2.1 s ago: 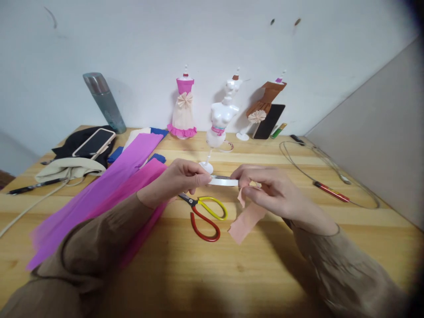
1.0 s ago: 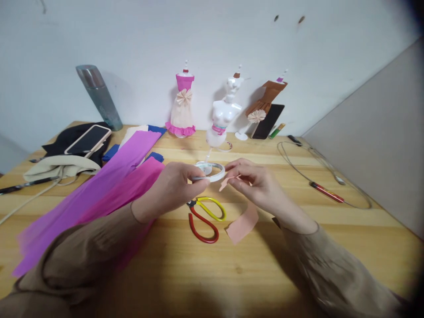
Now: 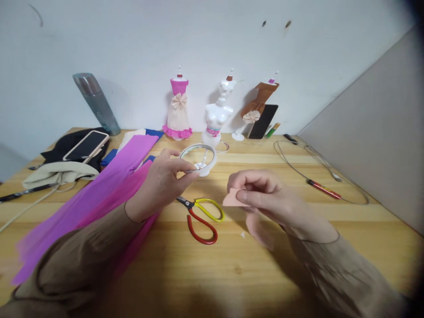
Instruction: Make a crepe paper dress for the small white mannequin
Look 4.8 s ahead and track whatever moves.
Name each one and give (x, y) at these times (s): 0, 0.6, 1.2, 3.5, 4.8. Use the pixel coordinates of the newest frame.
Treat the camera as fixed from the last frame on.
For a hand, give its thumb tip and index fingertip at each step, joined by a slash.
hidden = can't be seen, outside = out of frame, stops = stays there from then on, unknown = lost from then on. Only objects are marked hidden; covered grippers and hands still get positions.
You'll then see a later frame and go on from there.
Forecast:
white tape roll: (198, 158) (211, 185) (201, 183) (155, 139) (176, 166)
small peach crepe paper strip: (252, 221) (250, 223) (235, 226) hidden hidden
left hand: (197, 172)/(198, 175) (211, 196)/(200, 204) (206, 195)/(192, 201) (162, 152)/(145, 167) (177, 174)/(174, 177)
right hand: (233, 195)/(239, 201) (221, 190)/(230, 199) (215, 202)/(217, 210) unknown

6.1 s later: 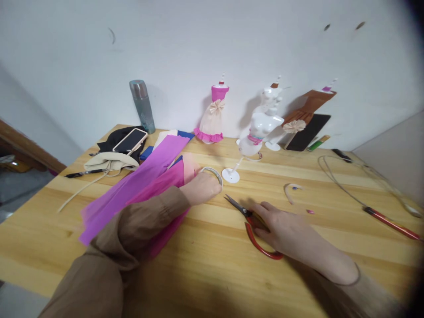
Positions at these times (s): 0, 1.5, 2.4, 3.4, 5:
white tape roll: hidden (247, 202) (214, 217) (214, 216) (212, 224)
small peach crepe paper strip: (189, 166) (189, 166) (210, 176) (181, 160) (195, 160)
scissors with red and yellow handles: (255, 224) (273, 225) stops
magenta crepe paper sheet: (164, 190) (164, 190) (164, 190) (140, 195) (123, 177)
large peach crepe paper sheet: hidden hidden hidden (153, 226) (150, 190)
right hand: (257, 222)/(243, 203) (250, 199)/(251, 209) (226, 231)/(225, 241) (225, 227)/(225, 235) (201, 166)/(202, 166)

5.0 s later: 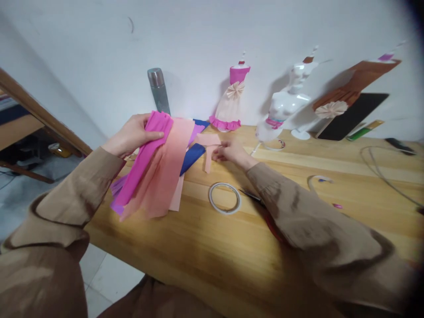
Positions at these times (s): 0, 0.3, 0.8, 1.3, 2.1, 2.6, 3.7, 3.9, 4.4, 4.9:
small peach crepe paper strip: (209, 146) hidden hidden hidden hidden hidden hidden hidden (275, 150) (275, 150)
magenta crepe paper sheet: (142, 159) (145, 146) (188, 168) (206, 168) (207, 167) (207, 169) (207, 165) (207, 166) (182, 166) (157, 160)
large peach crepe paper sheet: (166, 170) (177, 159) (213, 170) (225, 179) (229, 178) (228, 179) (231, 178) (232, 179) (201, 167) (175, 159)
purple crepe paper sheet: (121, 190) (121, 190) (121, 190) (121, 190) (144, 157) (154, 176) (143, 172) (143, 171) (137, 170) (137, 170)
small blue crepe paper piece: (163, 139) (163, 139) (163, 139) (163, 139) (163, 139) (163, 139) (163, 139) (163, 139) (168, 134) (145, 102)
left hand: (166, 135)/(165, 123) (170, 117)/(171, 111) (199, 131)/(210, 141) unknown
right hand: (215, 153)/(215, 153) (202, 150)/(200, 152) (214, 163)/(212, 157) (209, 164)/(210, 152) (218, 163)/(217, 156) (218, 165)/(215, 158) (220, 161)/(218, 154) (220, 161)/(218, 153) (193, 153)/(192, 145) (179, 138)/(181, 136)

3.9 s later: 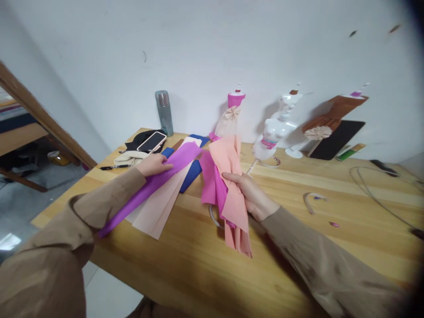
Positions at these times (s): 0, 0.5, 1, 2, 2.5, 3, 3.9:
magenta crepe paper sheet: (209, 180) (185, 180) (161, 173) (198, 148) (201, 174) (215, 174) (231, 182)
large peach crepe paper sheet: (233, 194) (202, 181) (178, 172) (183, 173) (188, 173) (201, 202) (207, 191)
small blue crepe paper piece: (168, 152) (172, 148) (153, 119) (242, 188) (254, 185) stops
left hand: (173, 166)/(169, 165) (175, 150)/(172, 147) (159, 127)/(157, 128) (196, 184)/(189, 181) (190, 177)/(188, 162) (209, 187)/(203, 189) (219, 191)/(221, 179)
right hand: (221, 176)/(219, 168) (196, 168)/(195, 160) (183, 153)/(184, 151) (243, 183)/(240, 177) (219, 185)/(211, 175) (195, 191)/(194, 186) (215, 178)/(212, 175)

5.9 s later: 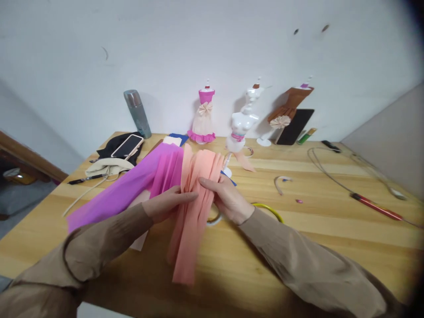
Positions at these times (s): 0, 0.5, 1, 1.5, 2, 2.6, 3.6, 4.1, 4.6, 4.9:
large peach crepe paper sheet: (195, 208) (208, 209) (214, 190) (208, 208) (203, 209) (205, 219) (225, 201) (238, 188) (213, 189) (201, 197)
left hand: (205, 195)/(209, 197) (221, 200)/(223, 197) (204, 224)/(203, 212) (191, 235)/(201, 228) (175, 232)/(191, 226) (171, 220)/(165, 224) (215, 175)/(210, 159) (214, 175)/(195, 184) (207, 150)/(215, 181) (194, 185)/(198, 186)
right hand: (198, 179)/(195, 174) (225, 196)/(224, 194) (229, 208)/(233, 205) (257, 222)/(252, 207) (241, 229)/(237, 231) (240, 206)/(251, 214) (230, 177)/(222, 182) (251, 167)/(248, 166) (246, 180)/(226, 175) (245, 213)/(231, 187)

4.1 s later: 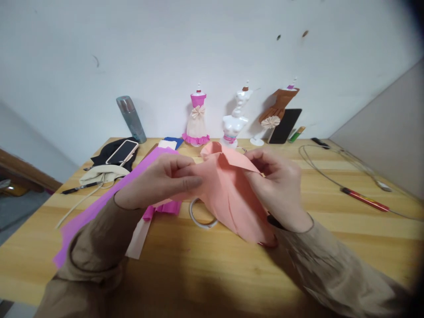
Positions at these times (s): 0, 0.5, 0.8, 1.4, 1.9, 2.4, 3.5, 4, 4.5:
large peach crepe paper sheet: (231, 190) (206, 193) (195, 201) (185, 206) (179, 164) (182, 150) (209, 172) (210, 174) (193, 166)
left hand: (206, 179)/(188, 189) (197, 155)/(208, 184) (187, 189)/(192, 190) (150, 217)/(156, 219) (139, 150)/(142, 144) (123, 121)/(128, 125) (150, 166)/(137, 164) (133, 153)/(140, 155) (142, 149)/(143, 137)
right hand: (243, 169)/(240, 168) (238, 182)/(218, 178) (238, 215)/(224, 189) (225, 195)/(222, 183) (241, 143)/(248, 144) (248, 153)/(247, 149) (271, 155)/(277, 150) (286, 148)/(269, 150) (247, 153)/(245, 144)

